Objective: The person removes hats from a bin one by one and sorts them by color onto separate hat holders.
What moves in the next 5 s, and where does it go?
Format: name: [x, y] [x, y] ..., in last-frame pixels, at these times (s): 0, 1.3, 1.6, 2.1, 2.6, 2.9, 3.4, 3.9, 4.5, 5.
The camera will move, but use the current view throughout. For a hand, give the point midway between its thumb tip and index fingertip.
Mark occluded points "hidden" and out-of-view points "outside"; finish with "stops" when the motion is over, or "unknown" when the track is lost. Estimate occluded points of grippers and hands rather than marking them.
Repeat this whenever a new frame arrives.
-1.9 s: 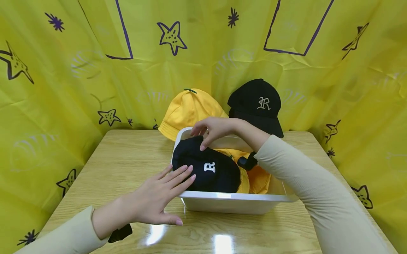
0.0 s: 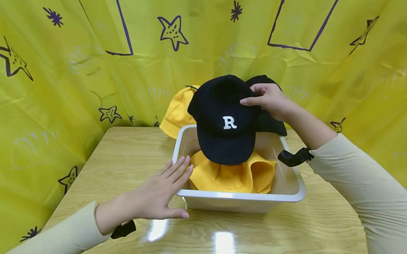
black baseball cap with bold white R: [225, 119] [242, 107] [243, 107] [237, 97] [247, 81] [250, 79] [256, 72] [257, 74] [260, 73] [263, 67]
left hand: [194, 191] [223, 130] [215, 119] [215, 110] [231, 96] [231, 90] [216, 79] [207, 78] [219, 76] [245, 81]
right hand: [247, 102] [262, 87] [266, 91] [266, 91] [262, 98] [274, 95] [297, 94] [302, 98] [294, 93] [295, 86]

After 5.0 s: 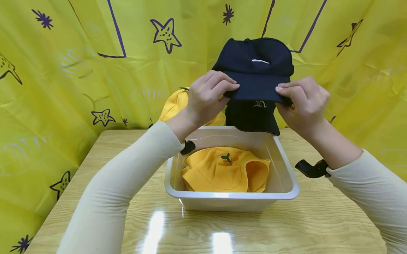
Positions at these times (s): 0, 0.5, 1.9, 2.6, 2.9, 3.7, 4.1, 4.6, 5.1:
black baseball cap with bold white R: [255, 69] [261, 54] [253, 87] [254, 98] stops
left hand: [238, 83] [242, 68] [252, 108] [250, 122] [249, 123] [240, 131] [238, 143] [215, 153] [215, 160]
right hand: [286, 87] [283, 69] [274, 108] [273, 125] [274, 127] [268, 133] [267, 150] [269, 163] [275, 168]

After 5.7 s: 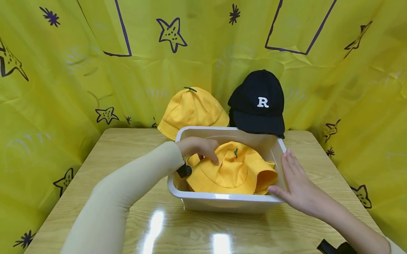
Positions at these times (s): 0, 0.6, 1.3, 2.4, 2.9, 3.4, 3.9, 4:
yellow bucket hat with green sprout: [230, 169] [229, 162] [228, 140] [231, 109] [230, 100] [243, 86] [228, 76] [222, 68]
left hand: [222, 160] [219, 149] [217, 126] [215, 95] [219, 79] [214, 102] [178, 86] [169, 79]

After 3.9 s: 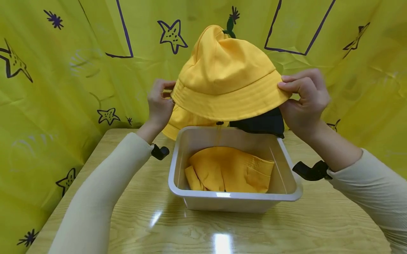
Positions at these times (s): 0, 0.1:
yellow bucket hat with green sprout: [228, 76] [221, 69]
left hand: [178, 86] [170, 80]

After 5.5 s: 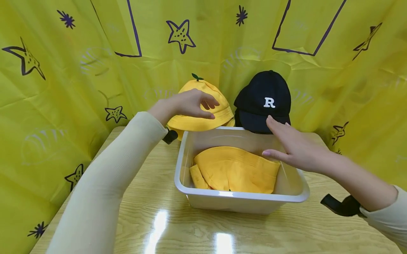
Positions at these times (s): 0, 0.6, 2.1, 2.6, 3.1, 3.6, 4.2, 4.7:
yellow bucket hat with green sprout: [236, 170] [236, 170] [241, 179] [240, 178] [235, 168] [236, 161] [239, 145] [246, 134]
left hand: [219, 112] [260, 146] [267, 188] [262, 175] [262, 159] [263, 136] [238, 110] [222, 107]
right hand: [268, 136] [285, 165] [288, 176] stops

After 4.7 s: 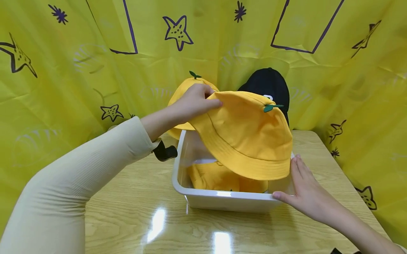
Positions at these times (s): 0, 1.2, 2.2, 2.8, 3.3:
yellow bucket hat with green sprout: [245, 134] [240, 130] [248, 115] [243, 111] hidden
left hand: [220, 106] [220, 114] [219, 122] [187, 114] unknown
right hand: [287, 174] [234, 154] [286, 122] unknown

